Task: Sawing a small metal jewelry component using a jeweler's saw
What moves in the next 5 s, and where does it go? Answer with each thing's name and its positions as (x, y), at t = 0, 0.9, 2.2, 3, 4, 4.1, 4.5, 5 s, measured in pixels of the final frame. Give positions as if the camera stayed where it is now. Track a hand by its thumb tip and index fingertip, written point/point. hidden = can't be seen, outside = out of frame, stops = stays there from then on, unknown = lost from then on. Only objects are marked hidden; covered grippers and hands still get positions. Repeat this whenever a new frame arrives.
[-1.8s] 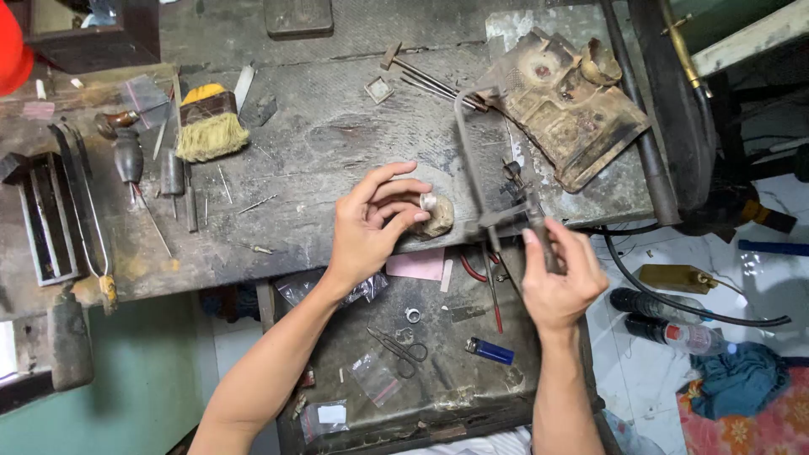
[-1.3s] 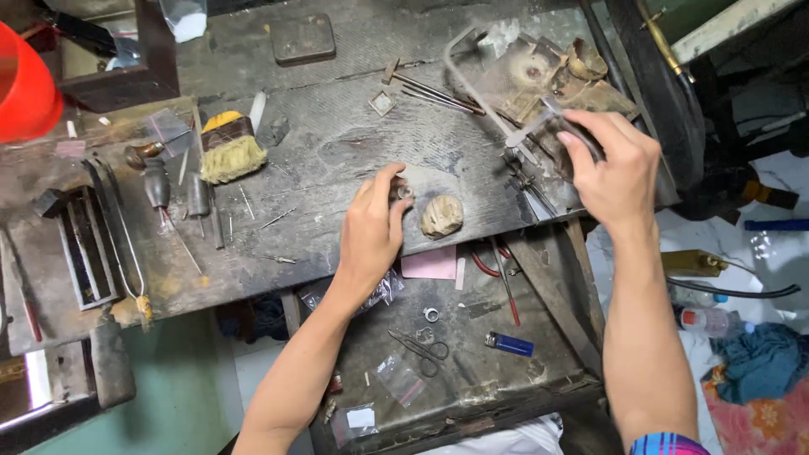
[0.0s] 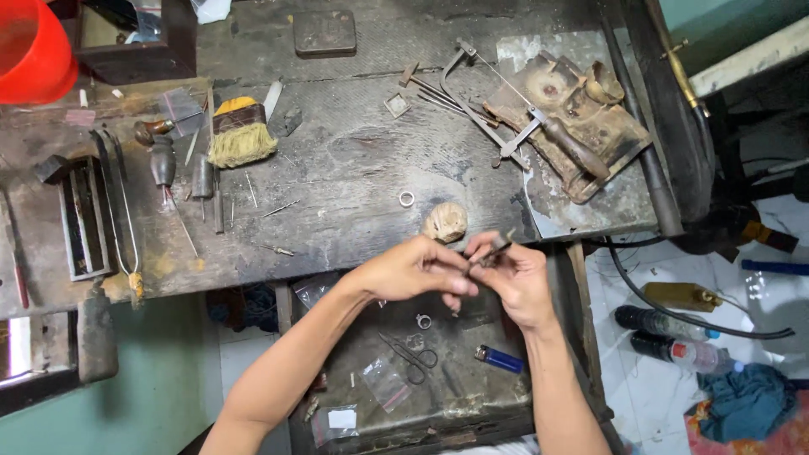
left hand: (468, 289)/(481, 282) (472, 264)/(478, 279) (472, 276)/(477, 288) (472, 275)/(476, 287) (475, 277)/(476, 292) (475, 275)/(475, 290) (472, 273)/(487, 286) (480, 267)/(474, 294)
right hand: (467, 265)/(472, 257) (477, 265)/(491, 245) (488, 253)/(489, 247) (491, 251)/(487, 256) (495, 255)/(487, 261) (487, 255)/(487, 254) (496, 253)/(492, 254) (485, 252)/(486, 251)

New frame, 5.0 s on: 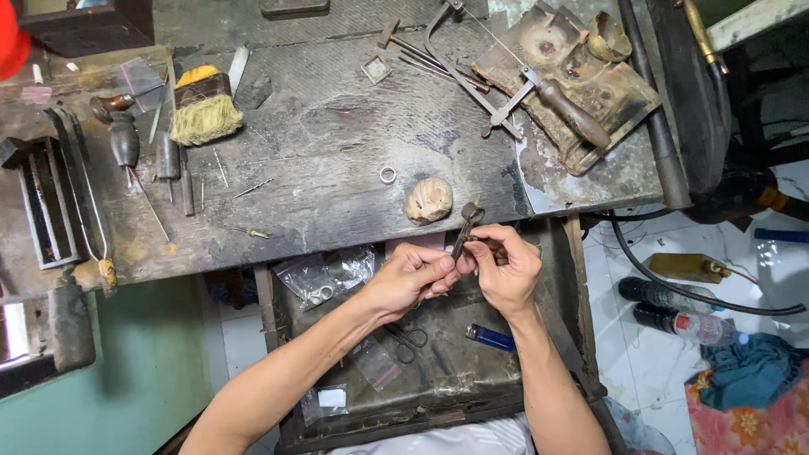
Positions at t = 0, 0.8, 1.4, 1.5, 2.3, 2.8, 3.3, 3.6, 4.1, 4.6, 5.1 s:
dark metal spring dividers: (464, 233) (465, 233) (461, 232) (463, 229) (463, 228) (463, 228) (458, 231) (463, 237) (464, 236) (461, 230) (506, 221)
left hand: (461, 252)/(455, 280) (459, 254)/(455, 280) (458, 252)/(451, 277) (459, 251)/(452, 277) (452, 251)/(457, 273) (454, 261)/(458, 265) (452, 265)/(458, 258) (458, 272)/(475, 280) (461, 269)/(463, 288) (458, 261)/(457, 286) (415, 220)/(418, 221)
right hand: (468, 236)/(469, 234) (473, 237)/(469, 242) (470, 235)/(465, 243) (470, 236)/(463, 247) (466, 242)/(470, 237) (470, 242)/(471, 235) (469, 239)/(465, 239) (475, 242)/(472, 243) (476, 242)/(473, 244) (464, 253)/(467, 233) (497, 223)/(491, 226)

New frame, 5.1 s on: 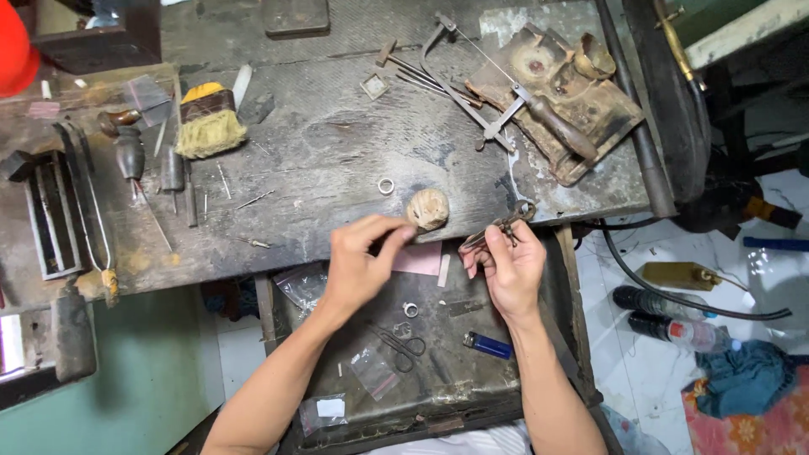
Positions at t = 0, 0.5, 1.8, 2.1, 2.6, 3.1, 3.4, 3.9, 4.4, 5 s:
small silver ring: (386, 186) (385, 185) (429, 184) stops
dark metal spring dividers: (499, 229) (496, 228) (482, 164) (484, 172) (483, 178) (483, 178) (482, 178) (478, 175) (474, 170) (470, 159)
left hand: (412, 229)/(416, 230) (390, 202)/(389, 178) (428, 184)/(431, 167) (427, 189)/(422, 148) (432, 190)/(428, 156) (435, 188)/(437, 172) (433, 186)/(438, 167) (428, 185)/(435, 171) stops
right hand: (491, 231)/(485, 234) (486, 232)/(482, 230) (462, 175)/(464, 164) (461, 182)/(462, 173) (465, 184)/(465, 175) (466, 184)/(466, 175) (460, 182)/(460, 176) (459, 177)/(455, 173) (457, 172)/(452, 168) (454, 171)/(449, 166)

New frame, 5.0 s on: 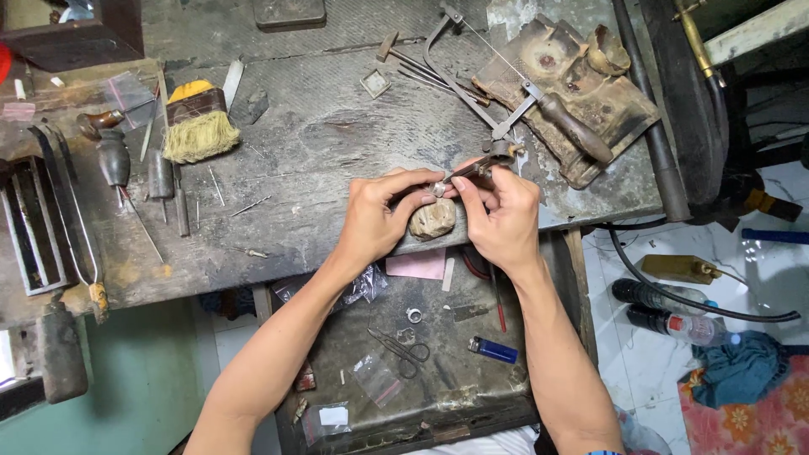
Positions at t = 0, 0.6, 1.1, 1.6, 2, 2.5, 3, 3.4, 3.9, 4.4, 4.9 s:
dark metal spring dividers: (480, 166) (477, 175) (479, 178) (482, 180) (479, 187) (475, 187) (470, 188) (471, 187) (472, 184) stops
left hand: (434, 192)/(441, 177) (434, 191)/(441, 177) (433, 191)/(440, 175) (434, 193)/(440, 179) (435, 195)/(428, 170) (440, 197)/(434, 173) (435, 198)/(432, 186) stops
right hand: (463, 178)/(458, 172) (460, 180)/(455, 178) (462, 183)/(456, 178) (462, 184)/(455, 181) (458, 185)/(454, 183) (453, 188)/(451, 182) (451, 190)/(451, 186) (452, 190)/(451, 185) (456, 187)/(455, 186) stops

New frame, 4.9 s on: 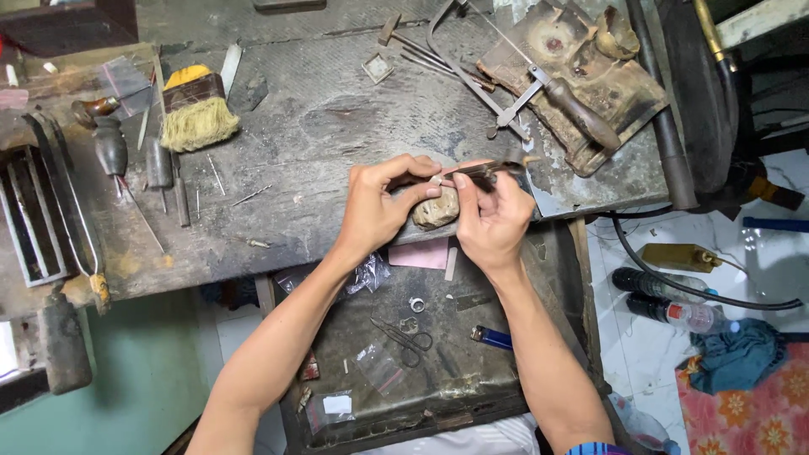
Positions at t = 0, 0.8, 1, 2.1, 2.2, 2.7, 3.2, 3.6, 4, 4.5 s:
left hand: (441, 189)/(436, 175) (441, 185)/(443, 165) (439, 183)/(441, 156) (437, 179)/(437, 174) stops

